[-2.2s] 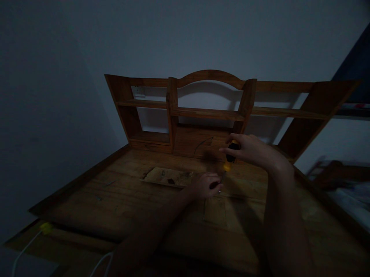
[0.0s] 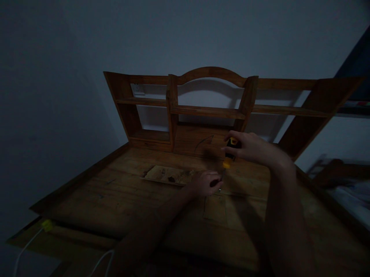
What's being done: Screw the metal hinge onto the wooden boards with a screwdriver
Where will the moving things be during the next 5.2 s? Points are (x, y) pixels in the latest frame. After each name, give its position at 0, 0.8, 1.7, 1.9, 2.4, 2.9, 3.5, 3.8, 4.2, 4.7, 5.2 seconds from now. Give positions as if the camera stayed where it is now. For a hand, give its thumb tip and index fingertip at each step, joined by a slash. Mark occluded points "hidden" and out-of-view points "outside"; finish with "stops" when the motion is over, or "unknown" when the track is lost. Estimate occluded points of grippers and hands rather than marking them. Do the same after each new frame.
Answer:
left hand: (222, 183)/(218, 186) (222, 183)/(218, 186) (222, 183)/(218, 186) (222, 183)/(217, 186) (222, 183)/(217, 186) (222, 183)/(218, 186) (223, 183)/(219, 186) (223, 183)/(217, 187) (223, 184)/(219, 186) (225, 196)/(221, 184) (225, 195)/(220, 184)

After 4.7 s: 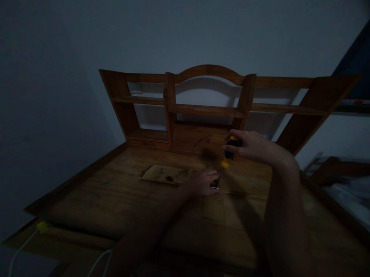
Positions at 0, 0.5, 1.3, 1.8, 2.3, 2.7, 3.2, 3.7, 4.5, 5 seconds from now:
right hand: (225, 147)/(227, 144) (221, 146)/(226, 144) (227, 148)/(225, 141) (224, 148)/(222, 139) (224, 149)/(222, 143) (224, 150)/(220, 140) (223, 148)/(222, 138) (223, 146)/(221, 139) (224, 149)/(220, 140) (221, 146)/(223, 141)

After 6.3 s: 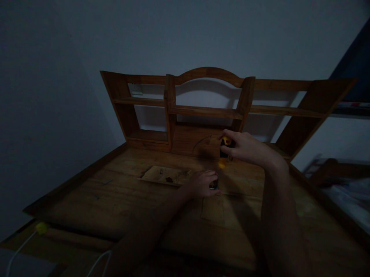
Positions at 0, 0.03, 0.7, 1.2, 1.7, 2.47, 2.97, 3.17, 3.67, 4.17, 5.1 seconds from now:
yellow and black screwdriver: (222, 164) (222, 164) (221, 164) (222, 163) (223, 163) (222, 163) (221, 164) (222, 163) (224, 163) (225, 162) (228, 155)
right hand: (221, 147)/(219, 142) (221, 146)/(220, 143) (220, 145)/(224, 144) (221, 146)/(222, 144) (218, 146)/(223, 142) (221, 148)/(221, 143) (221, 152)/(219, 143) (218, 149)/(223, 142) (222, 148)/(227, 143) (223, 149)/(225, 144) (229, 140)/(232, 138)

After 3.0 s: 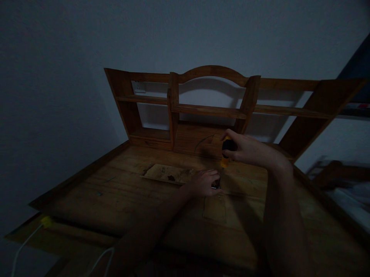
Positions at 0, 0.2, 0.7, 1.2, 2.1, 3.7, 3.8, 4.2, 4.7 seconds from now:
yellow and black screwdriver: (224, 163) (225, 162) (227, 162) (228, 161) (233, 154) (262, 211) stops
left hand: (225, 193)/(221, 183) (225, 193)/(222, 184) (224, 193)/(220, 184) (225, 193)/(223, 183) (226, 193)/(220, 186) (213, 170)/(213, 172) (211, 172)/(210, 174) (207, 198)/(208, 191) (208, 197)/(209, 193)
right hand: (225, 152)/(223, 143) (222, 148)/(227, 142) (226, 147)/(230, 143) (227, 149)/(229, 144) (233, 140)/(237, 138) (256, 219)/(252, 223) stops

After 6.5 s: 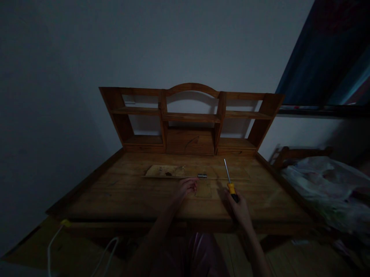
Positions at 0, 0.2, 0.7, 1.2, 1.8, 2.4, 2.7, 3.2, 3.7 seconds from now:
yellow and black screwdriver: (231, 185) (231, 185) (217, 179) (208, 178) (209, 179) (208, 180) (209, 181) (211, 177) (212, 174)
right hand: (227, 192)/(227, 191) (227, 192)/(227, 191) (212, 201)/(214, 181) (208, 198)/(208, 181) (207, 196)/(208, 179) (207, 194)/(208, 179) (208, 194)/(209, 181) (208, 189)/(211, 185) (208, 180)/(210, 183)

